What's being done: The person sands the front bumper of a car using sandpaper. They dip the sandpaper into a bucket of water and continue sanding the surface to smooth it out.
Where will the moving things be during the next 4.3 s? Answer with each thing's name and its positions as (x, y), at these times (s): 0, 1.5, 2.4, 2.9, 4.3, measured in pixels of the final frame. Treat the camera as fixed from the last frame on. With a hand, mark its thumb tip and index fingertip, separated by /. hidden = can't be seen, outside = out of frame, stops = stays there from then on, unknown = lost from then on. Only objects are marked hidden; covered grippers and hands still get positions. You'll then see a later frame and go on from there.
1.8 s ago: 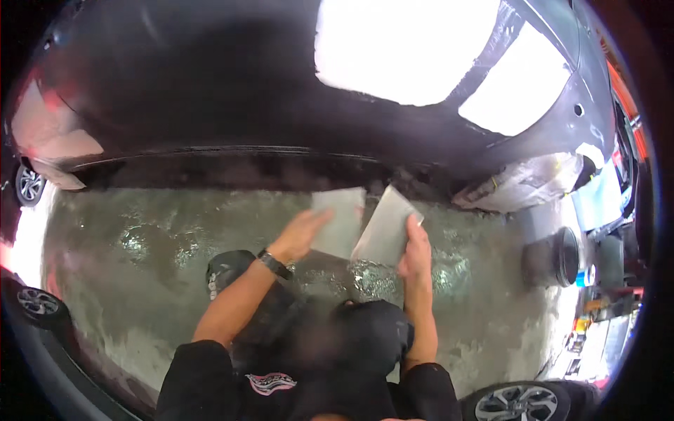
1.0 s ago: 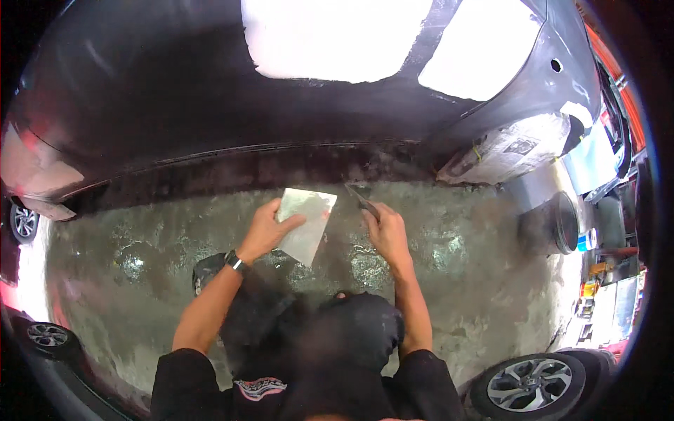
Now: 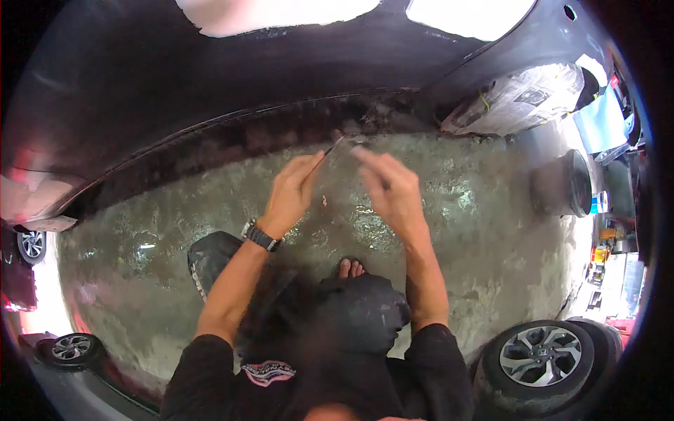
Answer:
metal putty spreader with red stain: (326, 156) (366, 170) (319, 203) (289, 208) (420, 197)
plain metal putty spreader: (360, 158) (378, 208) (356, 169) (354, 176) (597, 234)
left hand: (317, 174)/(320, 155) (366, 210)/(369, 195) (306, 194)/(314, 201) (286, 199)/(280, 185) (399, 119)/(431, 205)
right hand: (365, 166)/(364, 152) (370, 172)/(352, 162) (353, 188)/(352, 181) (358, 190)/(358, 185) (622, 245)/(579, 262)

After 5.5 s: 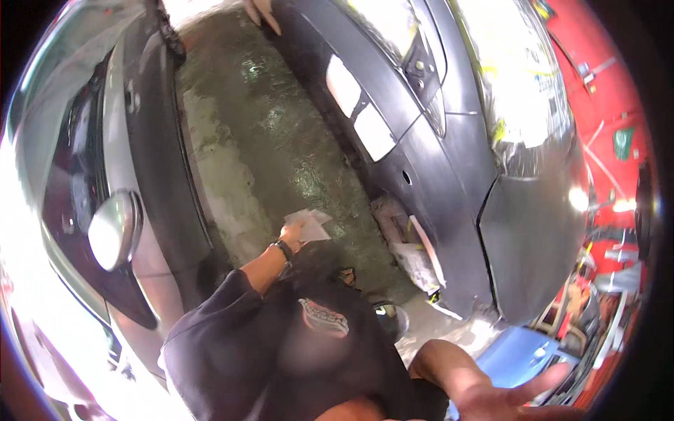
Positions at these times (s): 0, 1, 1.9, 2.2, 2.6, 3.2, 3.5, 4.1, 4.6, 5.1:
metal putty spreader with red stain: (306, 226) (274, 293) (370, 351) (401, 366) (389, 375) (339, 375) (345, 375) (387, 382) (414, 378) outside
plain metal putty spreader: (321, 217) hidden (389, 342) (420, 359) (389, 365) (356, 369) (363, 369) (405, 377) (427, 378) outside
left hand: (304, 218)/(306, 221) (274, 284)/(269, 288) (370, 350)/(370, 345) (401, 369)/(398, 365) (387, 377)/(384, 376) (332, 378)/(330, 373) (340, 378)/(337, 374) (385, 383)/(389, 376) (422, 379)/(418, 373) outside

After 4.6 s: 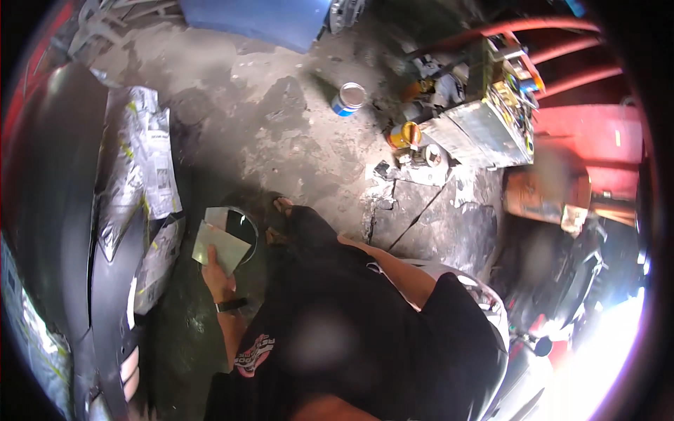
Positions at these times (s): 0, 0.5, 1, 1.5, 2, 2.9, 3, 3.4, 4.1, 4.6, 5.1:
metal putty spreader with red stain: (220, 247) (317, 168) (378, 119) (318, 71) (300, 127) (355, 189) (355, 187) (315, 174) (314, 127) (304, 117) (306, 116)
plain metal putty spreader: (216, 218) (330, 126) (384, 87) (374, 87) (354, 75) (386, 90) (376, 85) (372, 77) (353, 95) (343, 96) (345, 97)
left hand: (211, 245)/(215, 239) (315, 169)/(315, 168) (379, 121)/(372, 117) (333, 81)/(326, 80) (299, 132)/(311, 132) (335, 189)/(342, 196) (330, 189)/(338, 197) (312, 172)/(314, 181) (312, 127)/(312, 129) (301, 118)/(298, 115) (303, 116)/(301, 113)
right hand: (336, 230)/(342, 228) (358, 150)/(335, 151) (392, 82)/(387, 85) (383, 74)/(370, 74) (374, 84)/(360, 79) (388, 78)/(381, 83) (384, 72)/(376, 74) (375, 73)/(373, 75) (361, 96)/(356, 93) (348, 96)/(347, 94) (345, 100)/(344, 97)

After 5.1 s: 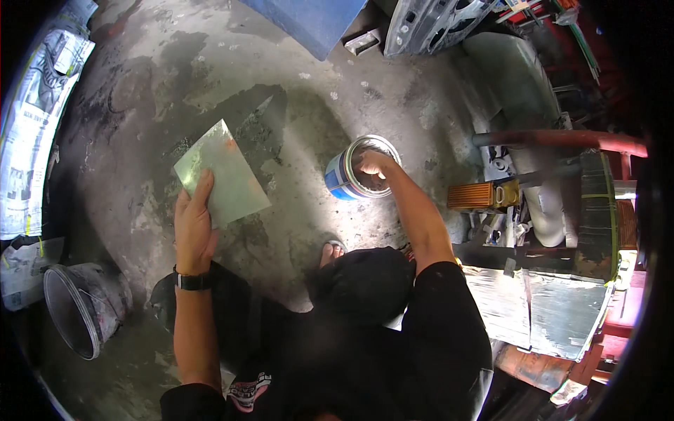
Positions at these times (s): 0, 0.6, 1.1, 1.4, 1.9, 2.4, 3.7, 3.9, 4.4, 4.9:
metal putty spreader with red stain: (221, 176) (278, 147) (372, 145) (382, 136) (352, 120) (253, 141) (361, 127) (378, 125) (390, 126) (360, 110)
plain metal putty spreader: (358, 164) (396, 161) (454, 158) (423, 154) (393, 165) (358, 157) (453, 155) (454, 160) (430, 157) (433, 165)
left hand: (206, 174)/(214, 165) (265, 137)/(280, 136) (357, 126)/(368, 131) (363, 123)/(379, 125) (324, 109)/(345, 102) (215, 135)/(236, 120) (345, 110)/(359, 115) (356, 108)/(375, 113) (360, 109)/(384, 108) (326, 100)/(351, 98)
right hand: (356, 170)/(356, 163) (399, 155)/(400, 149) (464, 163)/(457, 155) (435, 189)/(436, 170) (416, 194)/(409, 168) (367, 162)/(361, 157) (468, 172)/(463, 167) (466, 181)/(464, 174) (441, 193)/(441, 173) (439, 183)/(440, 173)

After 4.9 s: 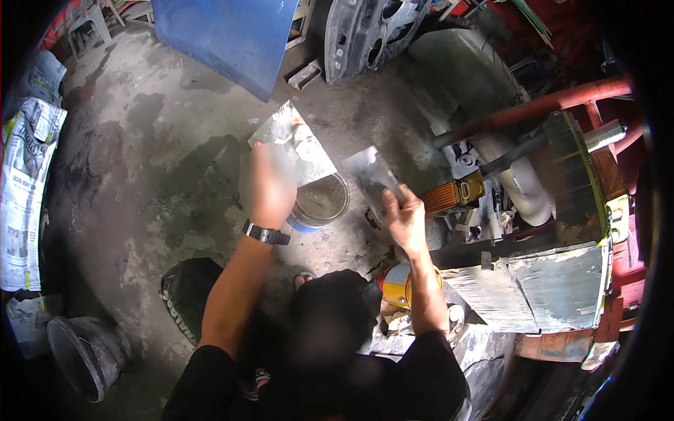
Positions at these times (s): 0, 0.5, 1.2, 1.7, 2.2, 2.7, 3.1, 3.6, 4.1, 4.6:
metal putty spreader with red stain: (292, 146) (301, 161) (294, 159) (303, 174) (260, 147) (284, 181) (266, 175) (236, 177) (251, 190) (222, 174)
plain metal putty spreader: (374, 182) (352, 192) (350, 195) (360, 187) (378, 190) (376, 164) (353, 182) (301, 197) (283, 173) (286, 211)
left hand: (257, 144)/(283, 137) (262, 158)/(285, 150) (254, 158)/(276, 151) (264, 171)/(285, 167) (223, 148)/(249, 135) (248, 172)/(276, 164) (228, 166)/(256, 160) (201, 177)/(225, 161) (226, 178)/(252, 189) (189, 171)/(213, 162)
right hand: (383, 199)/(383, 188) (366, 209)/(359, 198) (364, 212)/(358, 202) (371, 211)/(369, 204) (385, 211)/(381, 210) (379, 190)/(387, 177) (355, 199)/(363, 178) (320, 211)/(296, 191) (304, 187)/(279, 169) (301, 225)/(276, 211)

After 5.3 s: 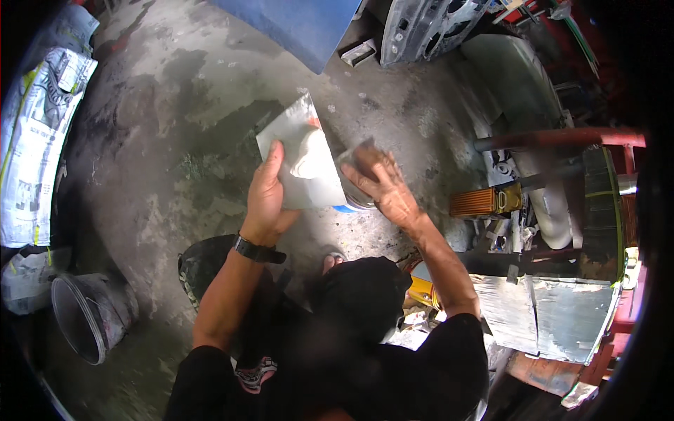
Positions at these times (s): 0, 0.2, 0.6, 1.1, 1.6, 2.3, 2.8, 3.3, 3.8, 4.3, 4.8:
metal putty spreader with red stain: (300, 156) (314, 173) (302, 163) (269, 138) (306, 165) (326, 177) (291, 156) (302, 187) (291, 212) (290, 209) (303, 218)
plain metal putty spreader: (359, 168) (366, 153) (337, 162) (335, 197) (343, 167) (355, 136) (320, 116) (305, 136) (279, 154) (278, 156) (294, 164)
red hardener tube: (455, 288) (455, 288) (455, 288) (455, 288) (455, 288) (455, 288) (454, 287) (414, 217) (344, 204) (346, 209) (348, 219)
left hand: (278, 144)/(308, 137) (292, 148)/(319, 148) (293, 152)/(302, 180) (245, 132)/(265, 130) (285, 150)/(313, 145) (308, 161)/(331, 162) (270, 141)/(289, 139) (286, 165)/(309, 169) (272, 185)/(298, 189) (268, 183)/(296, 189) (287, 192)/(314, 201)
right hand: (369, 185)/(349, 163) (372, 176)/(361, 153) (355, 177)/(335, 152) (350, 212)/(328, 195) (347, 190)/(336, 164) (382, 168)/(357, 158) (447, 287)/(455, 285) (425, 213)/(416, 204) (365, 198)/(365, 193) (366, 206)/(361, 198) (366, 213)/(375, 213)

